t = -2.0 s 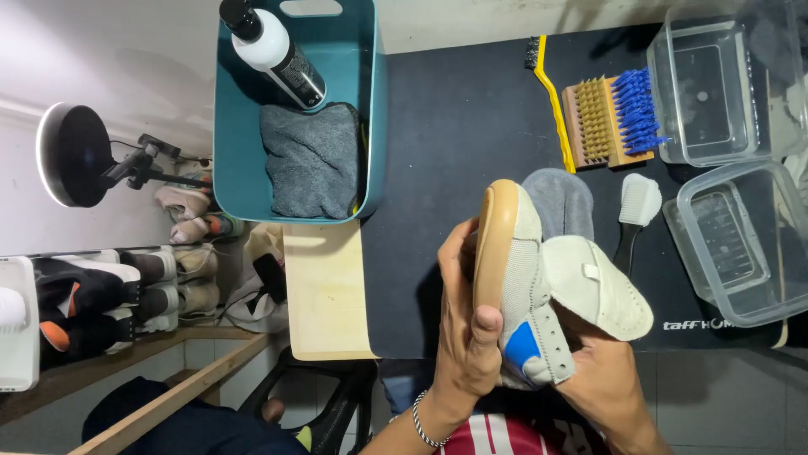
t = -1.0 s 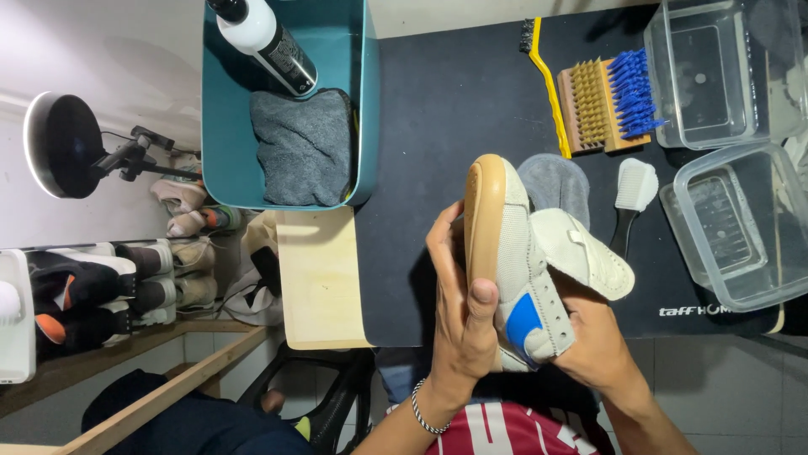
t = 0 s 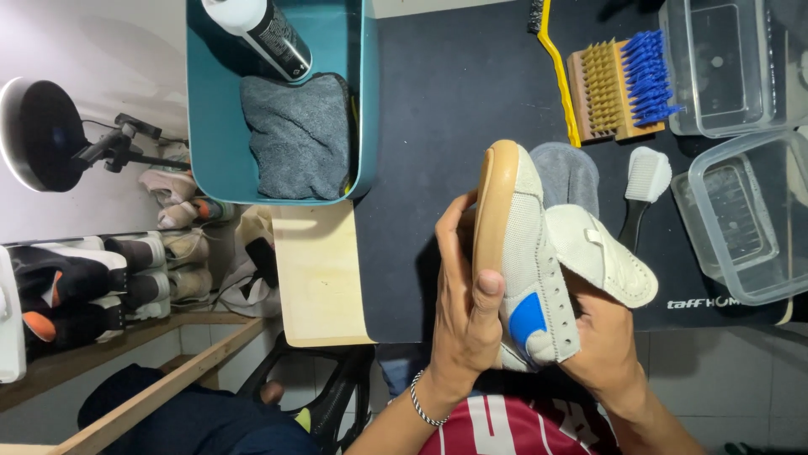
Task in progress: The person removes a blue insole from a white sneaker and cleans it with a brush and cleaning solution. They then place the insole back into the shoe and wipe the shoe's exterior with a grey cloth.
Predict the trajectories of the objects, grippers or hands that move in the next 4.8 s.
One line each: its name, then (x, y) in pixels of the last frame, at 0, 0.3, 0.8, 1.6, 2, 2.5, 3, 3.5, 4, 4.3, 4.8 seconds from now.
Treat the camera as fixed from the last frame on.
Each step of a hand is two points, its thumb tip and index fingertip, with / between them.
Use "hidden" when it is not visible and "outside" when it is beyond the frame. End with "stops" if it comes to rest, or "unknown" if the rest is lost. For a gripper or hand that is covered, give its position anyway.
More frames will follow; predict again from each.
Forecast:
white sneaker with blue stripe: (528, 258) (526, 264) (527, 265) (535, 261) (535, 249) (532, 248) (548, 244) (531, 233) (537, 236) (526, 235) (523, 243)
left hand: (489, 276)/(471, 197) (493, 285)/(471, 200) (492, 286)/(479, 197) (493, 275)/(495, 192) (498, 235)/(490, 186) (497, 237)/(485, 183) (530, 273)/(501, 191) (504, 227)/(521, 195) (521, 235)/(508, 180) (506, 263)/(468, 206) (492, 325)/(479, 238)
right hand: (521, 296)/(531, 247) (522, 313)/(524, 271) (522, 318)/(535, 322) (521, 318)/(511, 267) (527, 303)/(530, 241) (531, 318)/(529, 303) (496, 310)/(482, 273) (539, 289)/(534, 298) (529, 316)/(561, 319) (520, 310)/(529, 288) (526, 318)/(529, 282)

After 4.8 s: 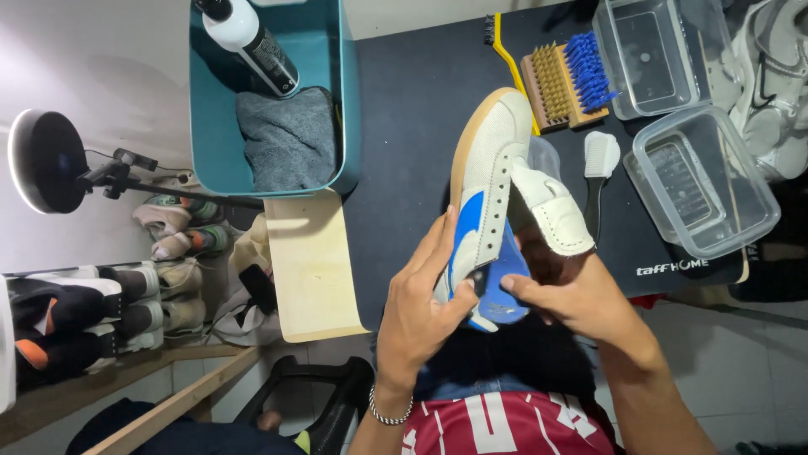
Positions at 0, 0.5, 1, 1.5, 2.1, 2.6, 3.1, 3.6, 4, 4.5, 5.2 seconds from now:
white sneaker with blue stripe: (492, 209) (471, 199) (465, 139) stops
blue insole: (504, 276) (544, 271) (550, 235) (517, 241) (505, 256) (512, 245) (467, 234) (439, 250) (444, 266) (440, 269) (438, 284)
left hand: (471, 286)/(454, 209) (445, 231)/(435, 193) (428, 172)/(389, 138) (465, 267)/(483, 243) (531, 300)/(509, 281) (528, 279)/(508, 261) (494, 258)/(460, 226) (481, 265)/(425, 235) (510, 274)/(475, 267) (505, 272)/(458, 257) (497, 282)/(478, 272)
right hand: (504, 283)/(504, 251) (575, 283)/(552, 264) (612, 293)/(597, 265) (572, 306)/(558, 280) (558, 287)/(538, 270) (578, 277)/(571, 287) (572, 286)/(581, 279) (566, 286)/(559, 279) (567, 304)/(541, 262) (551, 287)/(551, 292) (555, 290)/(548, 286)

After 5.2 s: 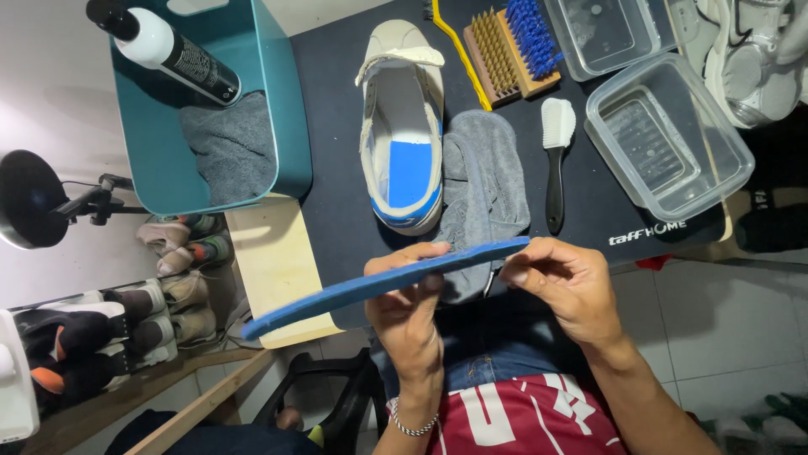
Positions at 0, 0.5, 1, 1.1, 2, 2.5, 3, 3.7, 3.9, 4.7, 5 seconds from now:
blue insole: (385, 281) (366, 298) (340, 313) (340, 311) (287, 313) (283, 323) (280, 334) (293, 337) (307, 344) (342, 271) (354, 255)
left hand: (437, 273)/(417, 265) (348, 296)/(384, 293) (315, 299)/(364, 309) (311, 298)/(360, 310) (276, 292)/(306, 304) (275, 299)/(311, 303) (267, 318)/(313, 313) (272, 333)/(317, 313) (290, 329)/(324, 312) (350, 305)/(349, 276) (359, 291)/(367, 284)
right hand: (512, 272)/(506, 269) (514, 281)/(516, 274) (502, 300)/(520, 297) (502, 299)/(523, 294) (459, 352)/(456, 337) (453, 348)/(455, 341) (405, 359)/(401, 365) (420, 341)/(422, 348) (443, 314)/(439, 322) (417, 306)/(427, 291) (425, 291)/(452, 282)

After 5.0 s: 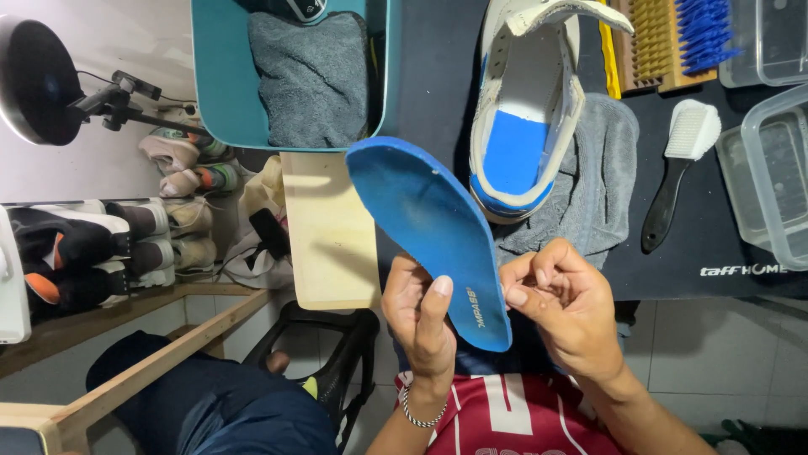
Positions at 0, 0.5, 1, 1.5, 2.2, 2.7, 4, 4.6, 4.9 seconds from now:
blue insole: (437, 235) (403, 224) (461, 231) (424, 223) (310, 253) (359, 228) (335, 276) (326, 279) (345, 265)
left hand: (443, 279)/(443, 270) (412, 267)/(417, 264) (448, 275)/(453, 266) (424, 272)/(429, 256) (343, 256)/(351, 248) (359, 260)/(424, 239) (323, 325)/(403, 234) (305, 359)/(364, 228) (327, 320)/(354, 217)
right hand: (511, 291)/(544, 288) (520, 289)/(544, 287) (511, 282)/(541, 283) (490, 294)/(521, 286) (513, 306)/(515, 302) (571, 228)/(584, 212) outside (733, 164)/(792, 110) outside

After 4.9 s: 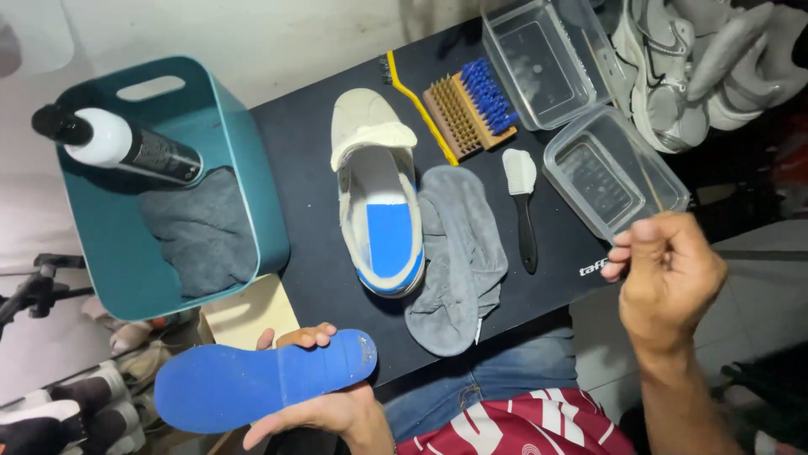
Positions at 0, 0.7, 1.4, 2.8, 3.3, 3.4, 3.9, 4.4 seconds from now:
blue insole: (265, 379) (262, 370) (49, 376) (70, 304) (75, 310) (85, 303) (67, 319) (63, 347)
white-headed brush with black handle: (523, 202) (517, 216) (392, 168) (200, 85) (181, 81) (183, 136) (183, 134) (196, 48)
left hand: (251, 441)/(270, 330) (248, 447)/(252, 324) (99, 298)/(51, 255) (67, 235)/(40, 199) (79, 240)/(55, 207) (87, 232)/(73, 195) (92, 247)/(40, 218) (105, 287)/(69, 253)
right hand: (628, 220)/(624, 234) (523, 246)/(520, 215) (377, 171)/(370, 141) (163, 73)/(244, 107) (143, 64)/(228, 105) (141, 119)/(226, 142) (142, 120)/(223, 140) (156, 33)/(237, 96)

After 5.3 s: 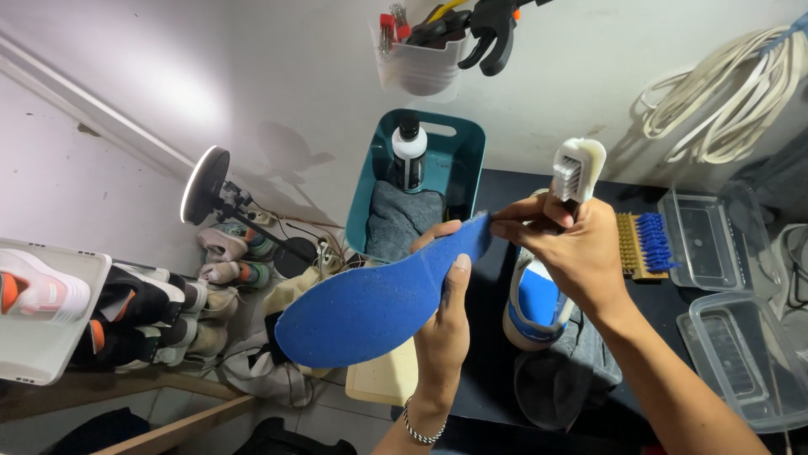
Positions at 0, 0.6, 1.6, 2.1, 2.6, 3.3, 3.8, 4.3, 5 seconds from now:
blue insole: (385, 297) (356, 277) (443, 272) (445, 297) (417, 277) (340, 209) (397, 255) (438, 287) (430, 283)
white-headed brush with black handle: (572, 200) (507, 138) (567, 332) (436, 265) (470, 170) (450, 286) (439, 269) (458, 199) (454, 247)
left hand: (459, 259)/(455, 230) (404, 248)/(389, 220) (395, 267)/(481, 259) (406, 266)/(428, 236) (368, 243)/(453, 258) (290, 218)/(342, 168) (355, 229)/(410, 196) (395, 244)/(457, 273) (390, 241)/(443, 227)
right hand: (496, 229)/(539, 242) (470, 173)/(499, 180) (549, 342)/(503, 330) (448, 276)/(419, 241) (477, 193)/(451, 166) (460, 298)/(437, 255) (458, 288)/(435, 246) (473, 211)/(447, 171) (465, 255)/(429, 229)

